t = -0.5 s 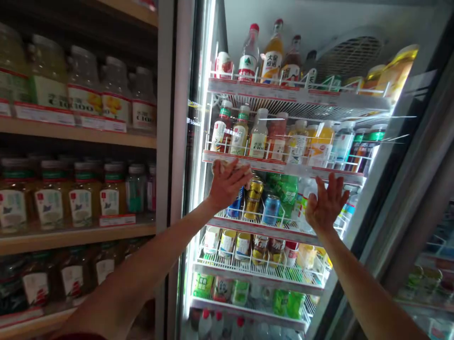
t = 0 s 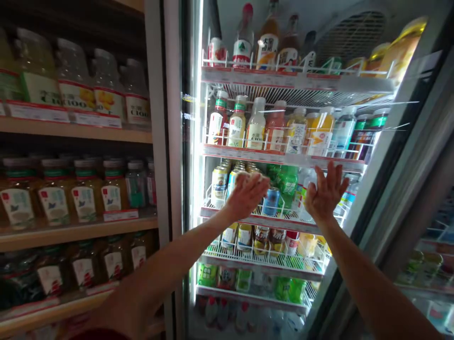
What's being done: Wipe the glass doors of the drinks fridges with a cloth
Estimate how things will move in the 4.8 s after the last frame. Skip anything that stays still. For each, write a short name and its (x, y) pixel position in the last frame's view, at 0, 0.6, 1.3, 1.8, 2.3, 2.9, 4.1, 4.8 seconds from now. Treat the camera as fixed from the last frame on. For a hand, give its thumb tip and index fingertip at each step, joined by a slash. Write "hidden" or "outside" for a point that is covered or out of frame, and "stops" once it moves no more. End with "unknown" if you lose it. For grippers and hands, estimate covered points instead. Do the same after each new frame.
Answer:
beige patterned cleaning cloth: (251, 184) (203, 159) (203, 162) (244, 198) (258, 175) (279, 205) (229, 178) (225, 162)
left hand: (254, 194)/(265, 184) (223, 178)/(229, 164) (220, 185)/(228, 173) (242, 202)/(257, 200) (261, 191)/(276, 185) (275, 207)/(292, 206) (235, 196)/(246, 186) (229, 182)/(237, 170)
right hand: (310, 184)/(316, 168) (310, 185)/(317, 168) (310, 185)/(316, 169) (311, 186)/(316, 169) (313, 186)/(316, 169) (314, 186)/(316, 170) (311, 187)/(317, 169) (262, 195)/(265, 177)

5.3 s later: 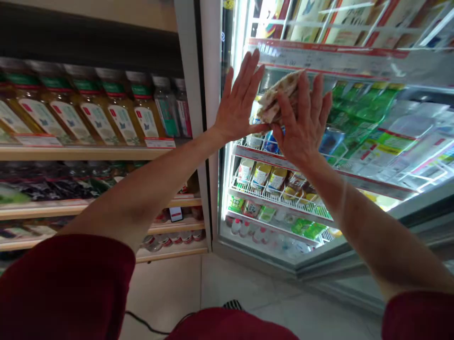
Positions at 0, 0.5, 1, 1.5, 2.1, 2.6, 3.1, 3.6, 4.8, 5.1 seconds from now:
beige patterned cleaning cloth: (282, 97) (385, 91) outside outside (339, 138) (449, 149) outside outside outside (372, 143)
left hand: (273, 122)/(273, 77) (264, 125)/(267, 72) (266, 122)/(267, 76) (276, 135)/(281, 102) stops
right hand: (274, 121)/(280, 93) (349, 112)/(358, 81) (420, 129)/outside (389, 147)/(438, 122) (323, 156)/(324, 136) (388, 157)/(421, 133) (432, 158)/outside (435, 150)/outside (449, 144)/outside (352, 161)/(359, 140)

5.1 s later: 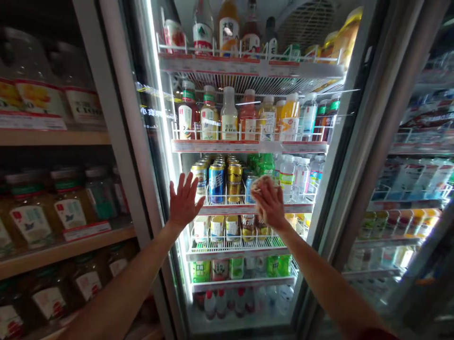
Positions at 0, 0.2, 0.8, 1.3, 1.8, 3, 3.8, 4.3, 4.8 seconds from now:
beige patterned cleaning cloth: (262, 188) (310, 179) (243, 186) (284, 169) (308, 169) (297, 181) (286, 180) (293, 174) (252, 180)
right hand: (260, 201)/(254, 189) (291, 189)/(303, 174) (245, 198)/(236, 186) (270, 181)/(270, 166) (287, 175)/(298, 159) (278, 191)/(282, 175) (269, 191)/(270, 175) (275, 187)/(283, 171) (250, 193)/(246, 179)

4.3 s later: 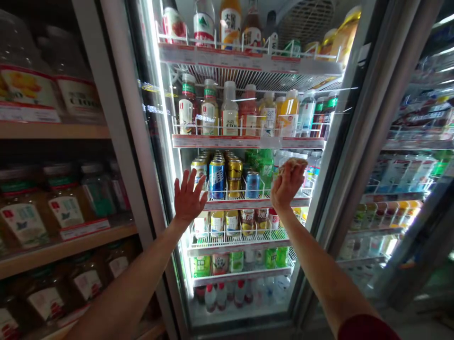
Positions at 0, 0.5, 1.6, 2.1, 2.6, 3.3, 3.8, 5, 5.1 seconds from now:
beige patterned cleaning cloth: (294, 169) (254, 175) (292, 163) (255, 156) (209, 183) (216, 165) (247, 181) (320, 176) (296, 204)
right hand: (276, 182)/(284, 166) (252, 188)/(248, 174) (277, 177)/(284, 160) (250, 174)/(246, 159) (213, 197)/(197, 188) (213, 192)/(203, 180) (246, 203)/(237, 193) (310, 193)/(309, 181) (298, 211)/(290, 204)

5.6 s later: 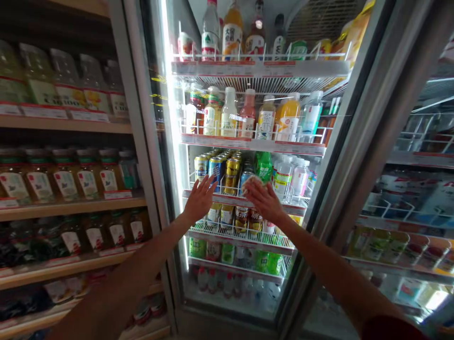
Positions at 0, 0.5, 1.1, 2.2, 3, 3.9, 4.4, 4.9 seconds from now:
beige patterned cleaning cloth: (253, 187) (234, 150) (186, 174) (232, 131) (258, 155) (261, 140) (275, 145) (261, 149)
left hand: (210, 195)/(219, 181) (185, 184)/(190, 169) (165, 180)/(167, 166) (176, 158)/(168, 140) (182, 158)/(173, 140) stops
right hand: (252, 199)/(242, 190) (229, 172)/(221, 158) (191, 182)/(176, 172) (227, 146)/(223, 128) (258, 169)/(250, 155) (247, 155)/(248, 137) (258, 157)/(267, 141) (250, 164)/(255, 148)

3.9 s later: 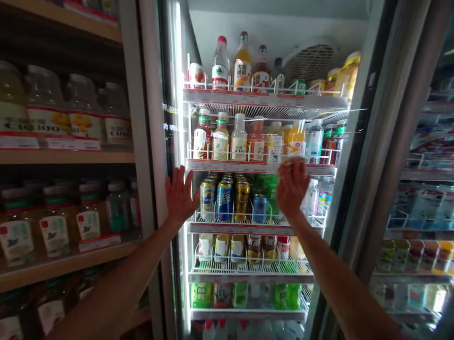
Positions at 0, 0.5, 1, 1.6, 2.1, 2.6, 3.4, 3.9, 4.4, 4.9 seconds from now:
beige patterned cleaning cloth: (292, 167) (308, 172) (292, 176) (237, 205) (220, 183) (188, 165) (195, 167) (181, 153) (223, 187) (225, 179)
left hand: (199, 190)/(192, 171) (200, 191)/(191, 172) (199, 191)/(191, 172) (198, 192)/(191, 173) (203, 195)/(198, 176) (196, 174)/(201, 162) (201, 182)/(210, 172) (195, 172)/(197, 157) (220, 192)/(231, 184) (221, 187)/(233, 180)
right hand: (275, 182)/(277, 165) (288, 184)/(296, 167) (279, 192)/(285, 175) (242, 217)/(229, 207) (209, 208)/(211, 184) (275, 168)/(282, 149) (277, 174)/(278, 156) stops

